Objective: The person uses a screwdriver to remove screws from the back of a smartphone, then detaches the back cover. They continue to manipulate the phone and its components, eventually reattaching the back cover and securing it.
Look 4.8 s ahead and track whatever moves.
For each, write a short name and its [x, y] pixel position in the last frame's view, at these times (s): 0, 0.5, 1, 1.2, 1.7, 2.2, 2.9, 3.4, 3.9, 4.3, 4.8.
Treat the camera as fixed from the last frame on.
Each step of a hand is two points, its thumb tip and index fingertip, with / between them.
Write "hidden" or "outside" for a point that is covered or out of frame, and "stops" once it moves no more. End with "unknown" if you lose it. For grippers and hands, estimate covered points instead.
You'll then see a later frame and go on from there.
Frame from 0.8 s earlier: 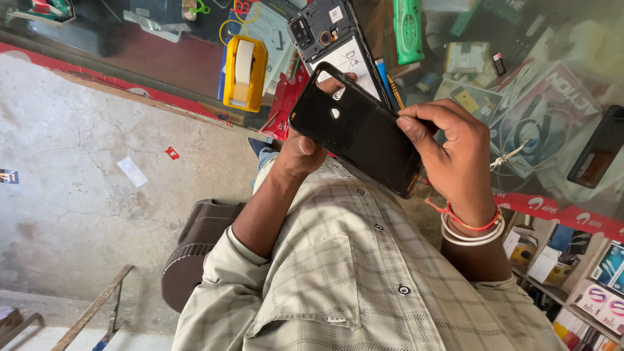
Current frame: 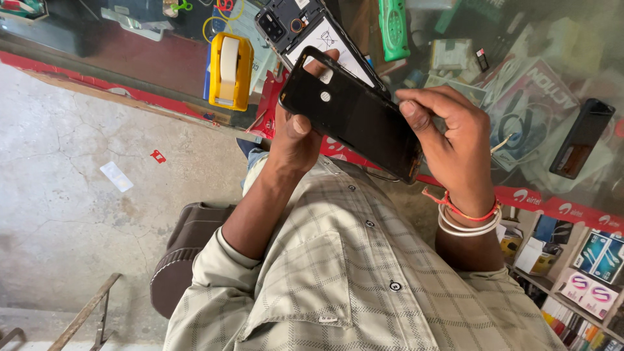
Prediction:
black phone back cover: [351, 114] [351, 124] [355, 128] [363, 135] [364, 140] [363, 139] [363, 140] [364, 140] [354, 138] [349, 147] [312, 129]
Tecno smartphone body: [320, 49] [320, 49] [320, 49] [320, 49] [320, 49] [320, 49] [320, 49] [320, 49] [321, 57] [329, 75] [367, 70]
left hand: [298, 129]/[329, 61] [304, 148]/[332, 65] [305, 158]/[339, 71] [318, 164]/[350, 76] [324, 169]/[352, 78] [324, 169]/[354, 78] [328, 170]/[355, 80] [331, 168]/[356, 80] [315, 158]/[345, 82] [319, 158]/[344, 94] [271, 105]/[306, 72]
right hand: [402, 106]/[404, 92] [385, 126]/[395, 106] [392, 117]/[398, 98] [387, 116]/[393, 93] [379, 110]/[382, 91] [380, 104]/[385, 93] [375, 112]/[381, 94] [377, 105]/[382, 93] [396, 80]/[386, 68] [363, 80]/[356, 77] [409, 83]/[407, 74]

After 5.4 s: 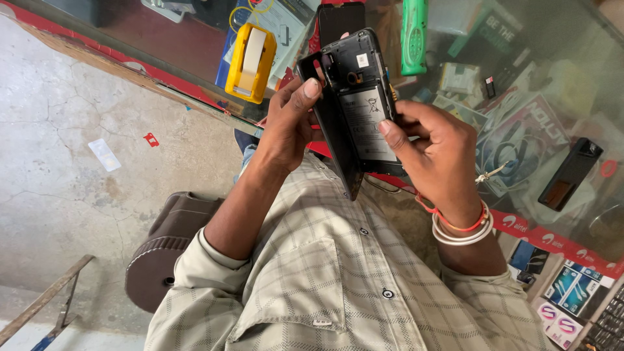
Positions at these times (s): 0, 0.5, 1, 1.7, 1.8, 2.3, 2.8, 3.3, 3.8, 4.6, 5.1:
black phone back cover: [331, 125] [331, 123] [346, 176] [343, 170] [345, 172] [362, 176] [354, 173] [347, 170] [350, 185] [355, 197] [354, 198]
Tecno smartphone body: [366, 105] [339, 123] [356, 177] [356, 172] [359, 172] [373, 178] [333, 135] [350, 176] [354, 191] [357, 199] [357, 200]
left hand: [309, 84]/[329, 81] [324, 90]/[333, 80] [357, 131]/[375, 131] [372, 119]/[368, 103] [373, 123]/[370, 105] [383, 141]/[383, 120] [333, 111]/[318, 89] [316, 187]/[316, 163] [330, 204]/[333, 182] [349, 208]/[353, 188] [348, 210]/[352, 189]
right hand: [384, 126]/[393, 107] [341, 151]/[348, 119] [377, 127]/[369, 91] [390, 131]/[379, 115] [391, 134]/[381, 114] [406, 142]/[397, 124] [369, 165]/[358, 152] [406, 163]/[403, 147] [402, 184]/[399, 164] [377, 205]/[374, 182] [379, 206]/[380, 181]

